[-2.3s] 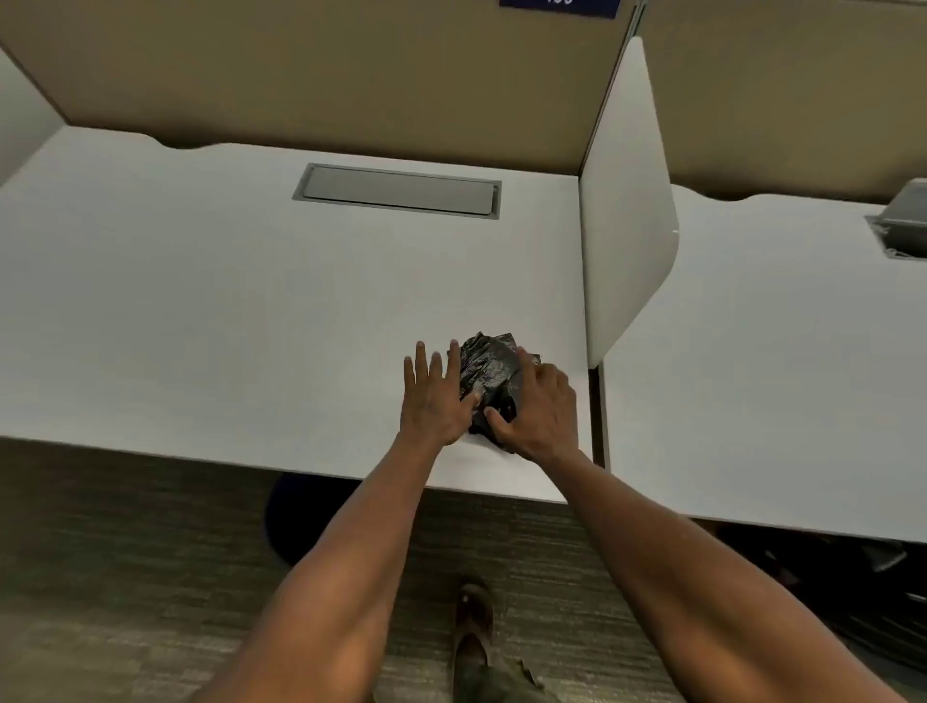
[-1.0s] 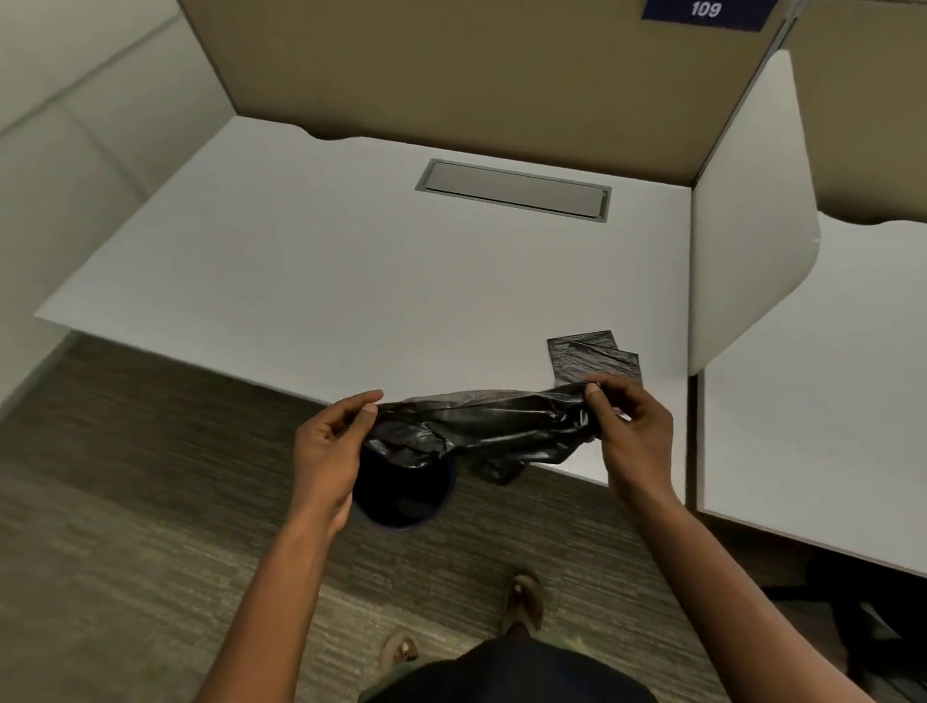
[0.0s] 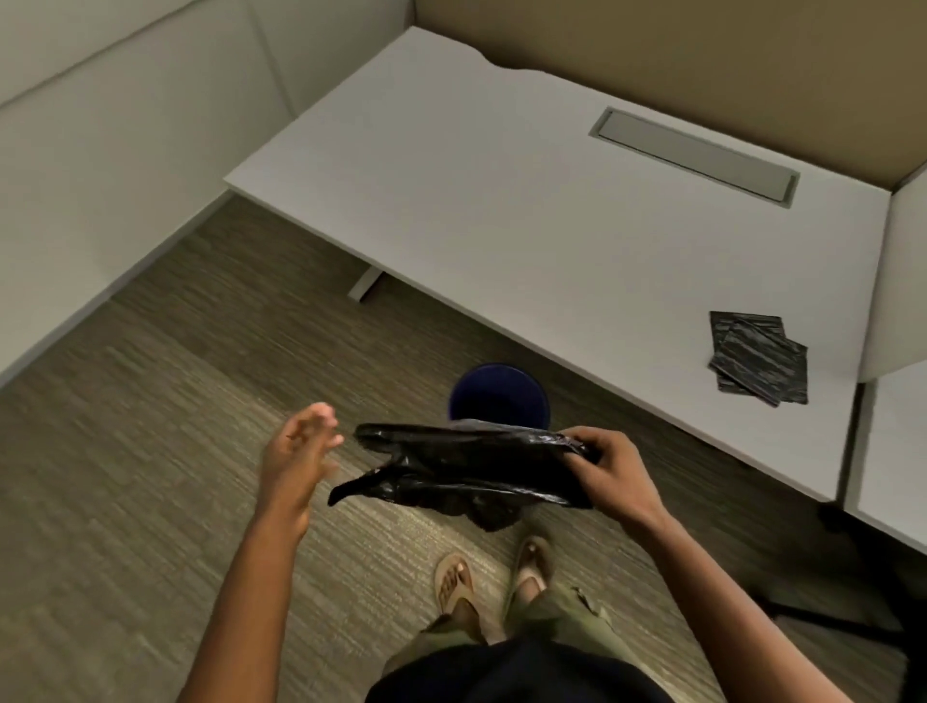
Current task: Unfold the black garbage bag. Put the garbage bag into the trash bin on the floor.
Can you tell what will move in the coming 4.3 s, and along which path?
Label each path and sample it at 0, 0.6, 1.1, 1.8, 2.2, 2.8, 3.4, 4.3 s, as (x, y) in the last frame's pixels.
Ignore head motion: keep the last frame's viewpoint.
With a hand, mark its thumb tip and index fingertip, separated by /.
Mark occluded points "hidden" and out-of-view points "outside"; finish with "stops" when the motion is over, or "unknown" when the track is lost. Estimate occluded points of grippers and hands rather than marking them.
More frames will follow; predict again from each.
black garbage bag: (471, 467) (503, 427) (489, 444) (503, 399) (501, 405) (503, 435) (495, 412) (494, 400)
left hand: (332, 414)/(330, 405) (445, 473)/(429, 453) (398, 459)/(402, 463) (419, 379)/(434, 373) (429, 377)/(422, 392) (428, 418)/(432, 428) (453, 395)/(453, 383) (455, 375)/(458, 378)
right hand: (557, 452)/(543, 446) (592, 351)/(565, 370) (534, 493)/(525, 499) (583, 384)/(566, 395) (574, 404)/(560, 411) (564, 409)/(555, 419) (524, 402)/(519, 393) (514, 372)/(519, 365)

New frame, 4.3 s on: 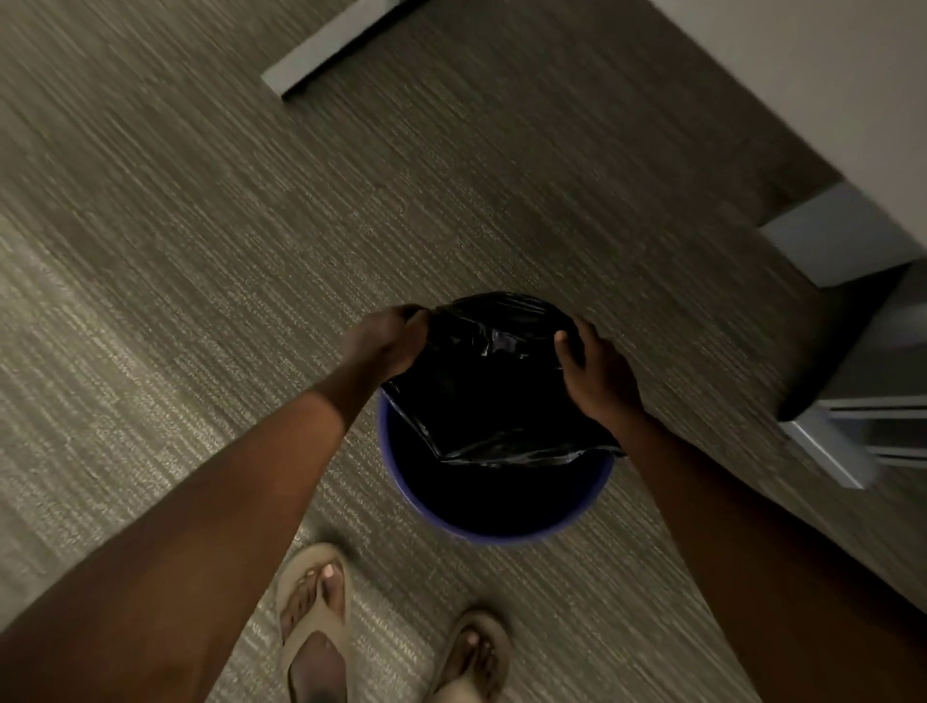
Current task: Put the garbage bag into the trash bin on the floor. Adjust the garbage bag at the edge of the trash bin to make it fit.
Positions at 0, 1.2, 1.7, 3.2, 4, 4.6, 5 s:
black garbage bag: (500, 384) (496, 397) (495, 406) (494, 420) (499, 414) (493, 415) (502, 416)
left hand: (423, 308)/(430, 312) (370, 351)/(404, 364) (399, 447)/(374, 398) (424, 454)/(377, 454) (390, 507)/(370, 474) (358, 450)/(332, 413) (362, 394)/(392, 388)
right hand: (561, 332)/(571, 315) (616, 367)/(613, 365) (576, 471)/(632, 445) (537, 545)/(588, 511) (510, 542)/(564, 510) (615, 464)/(612, 452) (626, 453)/(595, 443)

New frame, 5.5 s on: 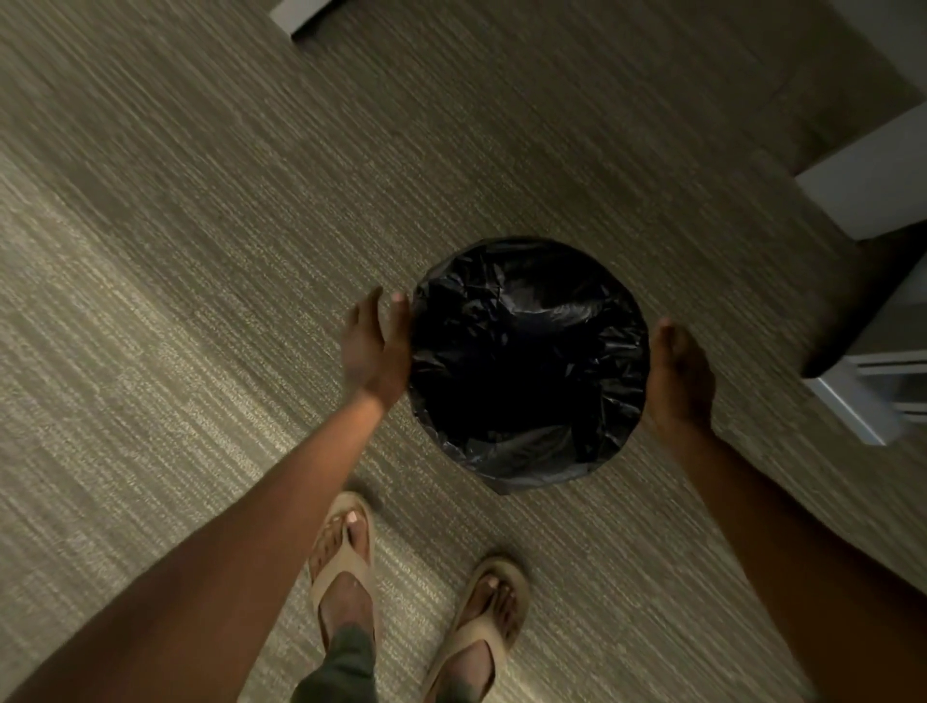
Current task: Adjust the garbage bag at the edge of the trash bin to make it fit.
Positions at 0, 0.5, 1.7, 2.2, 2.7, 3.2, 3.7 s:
black garbage bag: (529, 362) (528, 362) (527, 358) (525, 359) (499, 333) (395, 194) (400, 188)
round blue trash bin: (529, 364) (529, 364) (529, 364) (529, 364) (501, 337) (399, 203) (406, 198)
left hand: (401, 295)/(390, 289) (446, 217)/(453, 260) (396, 426)/(454, 418) (406, 411)/(413, 404) (395, 386)/(400, 379) (301, 267)/(303, 268) (308, 245)/(315, 251)
right hand: (662, 321)/(650, 331) (630, 254)/(620, 275) (654, 432)/(606, 414) (623, 437)/(618, 429) (595, 398)/(584, 390) (497, 250)/(484, 254) (494, 240)/(484, 246)

